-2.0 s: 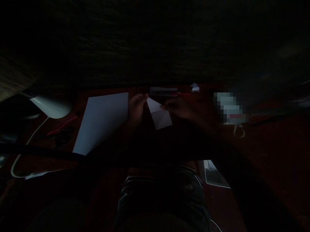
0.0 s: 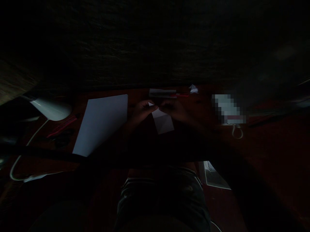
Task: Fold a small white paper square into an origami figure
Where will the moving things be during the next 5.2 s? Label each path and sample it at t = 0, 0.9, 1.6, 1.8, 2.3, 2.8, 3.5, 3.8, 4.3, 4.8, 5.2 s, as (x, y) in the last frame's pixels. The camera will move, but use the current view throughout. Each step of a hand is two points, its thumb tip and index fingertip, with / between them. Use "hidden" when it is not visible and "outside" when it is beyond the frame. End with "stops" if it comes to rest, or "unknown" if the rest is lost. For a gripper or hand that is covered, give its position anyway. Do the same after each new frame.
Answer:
small folded white paper: (162, 119) (158, 115) (156, 117) (156, 117) (159, 115) (159, 116) (158, 116) (158, 114) (155, 112) (156, 120) (160, 121)
left hand: (160, 107)/(154, 108) (152, 101)/(146, 103) (156, 105)/(150, 106) (158, 107)/(152, 107) (143, 93)/(139, 98) (156, 104)/(150, 105) (150, 99)/(141, 104) (155, 102)/(151, 103) (154, 101)/(150, 103) (157, 108)/(152, 108) (156, 110)/(156, 102)

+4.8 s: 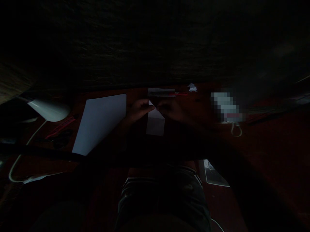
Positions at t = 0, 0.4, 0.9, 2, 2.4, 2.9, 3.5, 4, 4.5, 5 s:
small folded white paper: (155, 120) (159, 120) (160, 120) (160, 119) (160, 118) (160, 118) (160, 118) (159, 118) (159, 117) (155, 110)
left hand: (156, 107)/(151, 108) (155, 109)/(155, 101) (158, 116)/(162, 110) (156, 114)/(160, 112) (156, 113)/(159, 111) (156, 114)/(161, 112) (156, 114)/(158, 109) (156, 114)/(154, 104) (159, 115)/(153, 99) (152, 107)/(148, 94)
right hand: (156, 109)/(157, 111) (158, 109)/(157, 110) (163, 107)/(159, 108) (168, 110)/(162, 112) (169, 111)/(164, 115) (171, 112)/(166, 115) (167, 113)/(163, 114) (168, 112)/(163, 114) (158, 115)/(160, 109) (163, 106)/(160, 109)

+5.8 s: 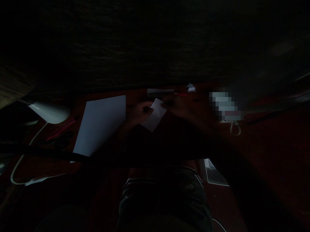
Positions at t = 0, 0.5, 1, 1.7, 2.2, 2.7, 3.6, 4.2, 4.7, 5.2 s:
left hand: (152, 110)/(156, 106) (151, 111)/(153, 110) (150, 111)/(155, 112) (150, 111)/(153, 112) (148, 110)/(151, 110) (151, 113)/(154, 111) (150, 113)/(155, 109) stops
right hand: (162, 106)/(160, 105) (163, 107)/(161, 106) (165, 109)/(162, 110) (166, 109)/(161, 110) (165, 113)/(158, 117) (165, 111)/(155, 111) (163, 116)/(155, 116) stops

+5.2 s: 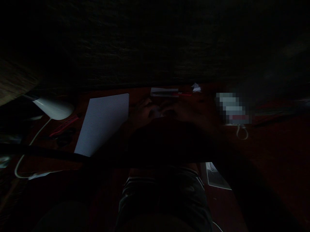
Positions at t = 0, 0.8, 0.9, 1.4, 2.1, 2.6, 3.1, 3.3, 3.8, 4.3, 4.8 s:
left hand: (154, 112)/(158, 109) (159, 112)/(156, 109) (159, 112)/(156, 109) (160, 113)/(156, 109) (162, 114)/(158, 112) (158, 111)/(158, 113) stops
right hand: (165, 113)/(158, 115) (163, 113)/(157, 115) (163, 113)/(157, 115) (163, 113)/(157, 115) (163, 114)/(157, 115) (163, 113)/(157, 114) (166, 113)/(161, 117) (170, 114)/(166, 119) (176, 112)/(164, 113) (178, 112)/(171, 116) (174, 112)/(167, 113)

